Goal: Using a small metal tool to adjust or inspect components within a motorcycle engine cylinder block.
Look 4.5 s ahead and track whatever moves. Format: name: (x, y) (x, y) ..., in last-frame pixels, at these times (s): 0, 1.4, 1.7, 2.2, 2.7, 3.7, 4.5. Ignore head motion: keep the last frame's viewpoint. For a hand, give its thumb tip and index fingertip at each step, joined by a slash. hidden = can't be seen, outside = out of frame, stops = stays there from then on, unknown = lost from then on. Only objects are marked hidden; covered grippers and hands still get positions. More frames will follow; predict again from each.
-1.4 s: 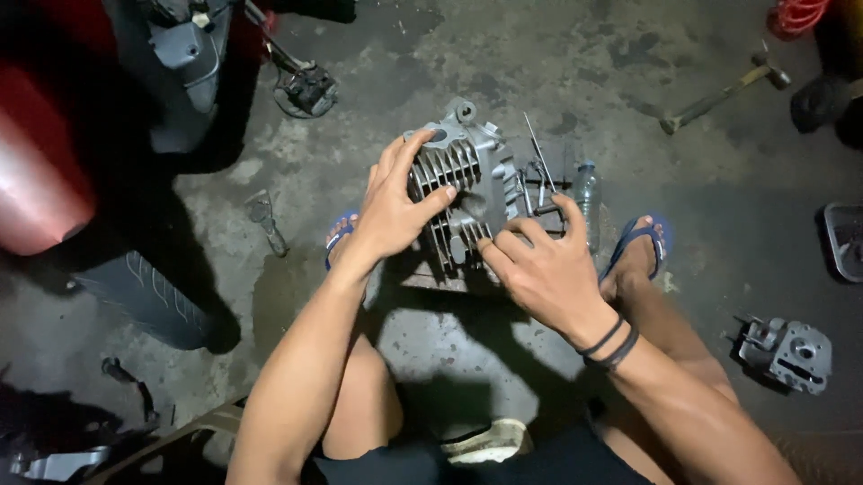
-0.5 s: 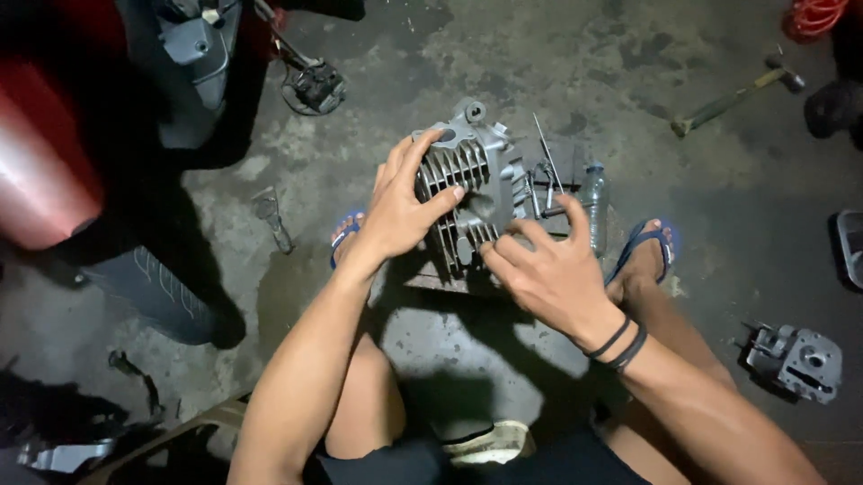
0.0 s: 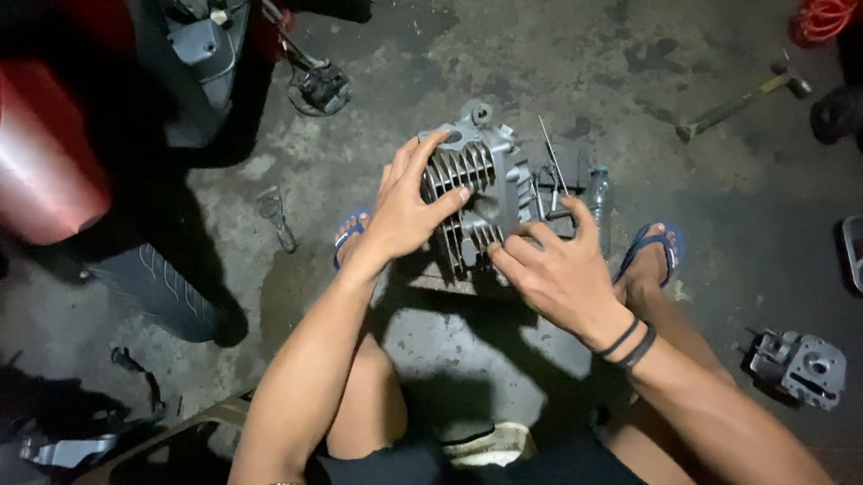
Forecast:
right hand: (502, 249)/(498, 247) (494, 241)/(490, 244) (495, 241)/(490, 244) (492, 235)/(488, 240) (490, 221)/(497, 228) (483, 216)/(493, 217) (477, 218)/(488, 221)

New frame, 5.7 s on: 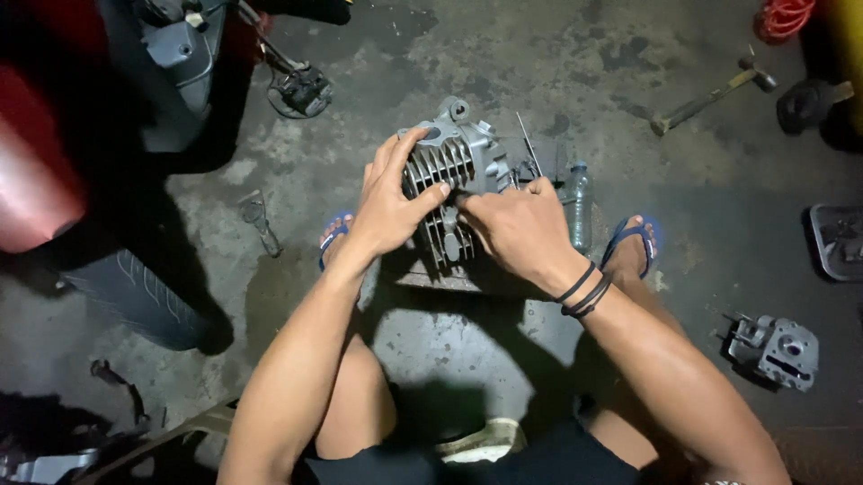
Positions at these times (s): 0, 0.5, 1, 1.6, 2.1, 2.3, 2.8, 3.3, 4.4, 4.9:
right hand: (467, 213)/(483, 220) (472, 206)/(485, 212) (477, 205)/(484, 210) (470, 218)/(480, 224) (475, 217)/(481, 220) (475, 215)/(483, 217) (478, 216)/(483, 224) (505, 207)/(503, 199) (474, 225)/(470, 217) (470, 231)/(475, 224)

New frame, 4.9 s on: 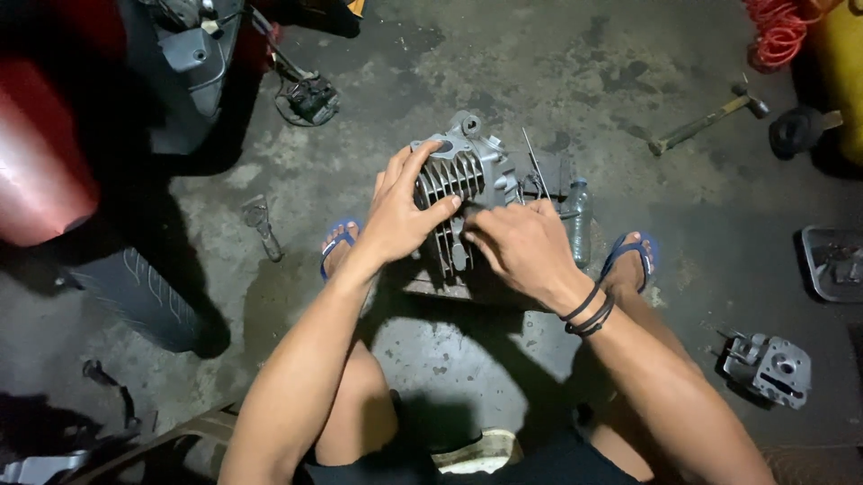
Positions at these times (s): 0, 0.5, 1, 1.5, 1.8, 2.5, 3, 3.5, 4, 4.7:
small thin metal tool: hidden hidden hidden (469, 217) (471, 211) (477, 204) (458, 216) (478, 201) (531, 207) (519, 227)
right hand: (472, 237)/(476, 231) (470, 235)/(473, 235) (472, 230)/(473, 225) (478, 225)/(478, 219) (481, 219)/(481, 213) (491, 213)/(491, 209) (468, 224)/(465, 220) (494, 203)/(493, 194) (548, 209)/(544, 200) (539, 231)/(534, 219)

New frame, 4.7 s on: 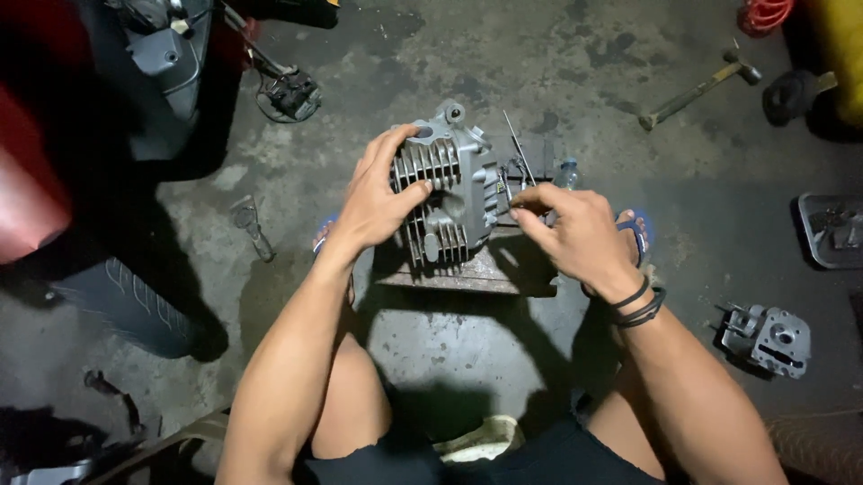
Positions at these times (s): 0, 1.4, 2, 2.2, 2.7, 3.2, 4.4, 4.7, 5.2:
right hand: (524, 215)/(518, 204) (442, 245)/(458, 241) (447, 255)/(455, 256) (445, 253)/(451, 254) (448, 254)/(459, 252) (456, 251)/(470, 265) stops

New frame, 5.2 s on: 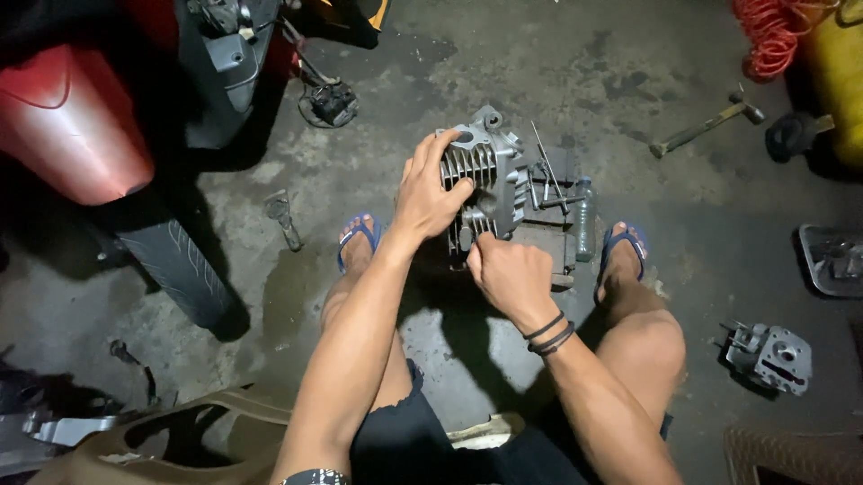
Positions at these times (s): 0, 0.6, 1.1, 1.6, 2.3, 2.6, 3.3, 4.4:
right hand: (479, 246)/(490, 259) (482, 248)/(495, 261) (483, 248)/(497, 262) (481, 248)/(496, 258) (479, 254)/(493, 264) (481, 251)/(495, 260) (480, 240)/(493, 256) (473, 222)/(489, 226)

